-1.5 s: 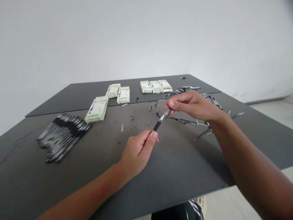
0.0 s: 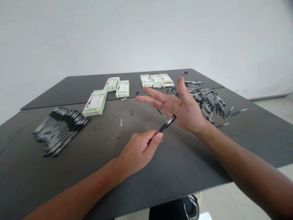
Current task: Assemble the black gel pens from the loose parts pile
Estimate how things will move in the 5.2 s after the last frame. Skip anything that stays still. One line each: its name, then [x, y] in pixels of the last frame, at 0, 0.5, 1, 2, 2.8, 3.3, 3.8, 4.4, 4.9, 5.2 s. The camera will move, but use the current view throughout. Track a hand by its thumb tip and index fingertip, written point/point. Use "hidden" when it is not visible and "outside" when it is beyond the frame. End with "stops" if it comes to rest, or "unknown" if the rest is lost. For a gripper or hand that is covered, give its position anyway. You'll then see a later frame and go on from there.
black gel pen: [158, 133] [156, 134] [157, 129] [65, 147] hidden hidden hidden hidden hidden hidden
clear pen cap with black clip: [171, 120] [169, 122] [170, 114] hidden hidden hidden hidden hidden hidden hidden
left hand: [161, 134]/[160, 145] [160, 136]/[159, 143] [159, 131]/[161, 137] [76, 146]/[72, 139] [78, 138]/[75, 138] [80, 138]/[75, 139] [74, 143]/[76, 142] [76, 140]/[74, 142] [165, 150]/[158, 143] [171, 144]/[163, 143]
right hand: [169, 87]/[140, 90] [165, 88]/[138, 93] [194, 72]/[159, 79] [186, 78]/[167, 84] unknown

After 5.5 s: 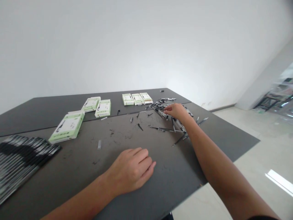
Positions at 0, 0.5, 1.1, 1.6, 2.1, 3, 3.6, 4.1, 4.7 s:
clear pen barrel with black grip: hidden hidden [122, 134] [128, 137] [129, 137] [132, 140] [135, 143] [135, 143] [130, 139]
left hand: [154, 162]/[146, 169] [153, 160]/[146, 168] [123, 125]/[128, 133] [129, 126]/[131, 139] [132, 127]/[132, 141] [136, 132]/[135, 146] [139, 135]/[137, 149] [139, 135]/[137, 149] [136, 133]/[137, 146]
right hand: [165, 112]/[164, 111] [163, 113]/[165, 114] [125, 141]/[128, 143] [165, 113]/[166, 112] [170, 108]/[169, 107] [166, 111]/[167, 111] [162, 110]/[165, 110] [161, 114]/[162, 114] [128, 116]/[127, 117]

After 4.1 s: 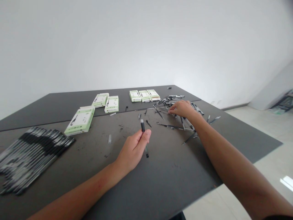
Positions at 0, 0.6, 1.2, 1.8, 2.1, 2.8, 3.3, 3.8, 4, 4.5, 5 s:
black ink refill: hidden [141, 102] [151, 96] [148, 99] [142, 112] hidden hidden hidden hidden hidden hidden
silver pen tip cone: hidden hidden hidden hidden hidden hidden hidden hidden [154, 110] [147, 119] [146, 120]
right hand: [169, 111]/[170, 111] [140, 111]/[138, 112] [147, 105]/[146, 104] [145, 108]/[144, 108] [144, 114]/[140, 113] [173, 114]/[174, 113] [173, 115]/[173, 115] [167, 109]/[172, 113] [153, 107]/[161, 116] [143, 111]/[142, 113] [144, 109]/[141, 111]

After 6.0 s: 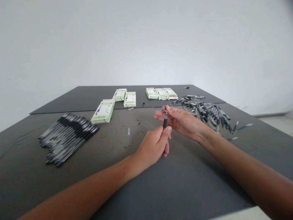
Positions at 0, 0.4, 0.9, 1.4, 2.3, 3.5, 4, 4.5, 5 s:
left hand: [171, 127]/[170, 141] [171, 127]/[170, 141] [171, 127]/[170, 140] [169, 125]/[167, 138] [169, 125]/[166, 139] [168, 123]/[165, 137] [168, 123]/[166, 138] [168, 124]/[165, 138] [168, 123]/[163, 136]
right hand: [166, 107]/[162, 111] [167, 106]/[163, 111] [165, 112]/[161, 118] [166, 109]/[154, 115] [169, 104]/[156, 115] [161, 114]/[160, 117] [163, 111]/[157, 112] [162, 115]/[158, 117] [181, 94]/[171, 97]

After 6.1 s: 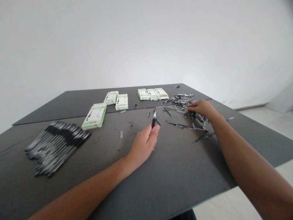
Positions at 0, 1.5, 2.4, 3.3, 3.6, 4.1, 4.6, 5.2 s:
clear pen barrel with black grip: [152, 130] [154, 130] [152, 127] [151, 126] [152, 126] [152, 126] [152, 126] [125, 149]
silver pen tip cone: [155, 114] [157, 116] [155, 115] [154, 114] [154, 114] [154, 114] [154, 114] [129, 132]
clear pen cap with black clip: hidden hidden hidden hidden hidden hidden [162, 104] [141, 122]
left hand: [159, 126]/[155, 138] [160, 127]/[158, 140] [153, 126]/[156, 140] [152, 124]/[156, 138] [152, 124]/[156, 138] [152, 124]/[156, 138] [153, 123]/[156, 137] [126, 148]/[131, 153]
right hand: [186, 109]/[187, 108] [177, 107]/[175, 105] [174, 99]/[173, 98] [174, 98]/[172, 98] [174, 99]/[173, 99] [173, 97]/[174, 97] [161, 104]/[162, 103] [140, 121]/[138, 121]

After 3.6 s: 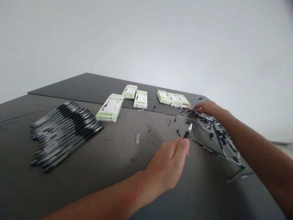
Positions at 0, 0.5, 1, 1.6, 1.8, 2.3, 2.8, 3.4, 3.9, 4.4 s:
clear pen barrel with black grip: [184, 141] [183, 142] [186, 142] [154, 169] [154, 166] [161, 179] [163, 182] [161, 181] [157, 177] [158, 177]
silver pen tip cone: [190, 127] [190, 127] [193, 127] [163, 145] [166, 144] [177, 159] [179, 164] [177, 161] [173, 159] [175, 162]
clear pen cap with black clip: hidden hidden [194, 115] [181, 136] [185, 146] [197, 162] [191, 164] [180, 163] [174, 160] [176, 164]
left hand: [186, 139]/[187, 159] [186, 139]/[187, 159] [190, 140]/[188, 159] [159, 169]/[158, 174] [162, 169]/[158, 171] [169, 184]/[166, 185] [171, 189]/[168, 192] [170, 182]/[166, 189] [166, 177]/[162, 186] [167, 179]/[164, 186]
right hand: [196, 111]/[194, 110] [197, 109]/[197, 109] [193, 116]/[192, 113] [185, 136]/[175, 132] [193, 144]/[179, 139] [207, 154]/[184, 153] [201, 152]/[181, 152] [188, 161]/[172, 154] [181, 160]/[165, 151] [184, 163]/[169, 156]

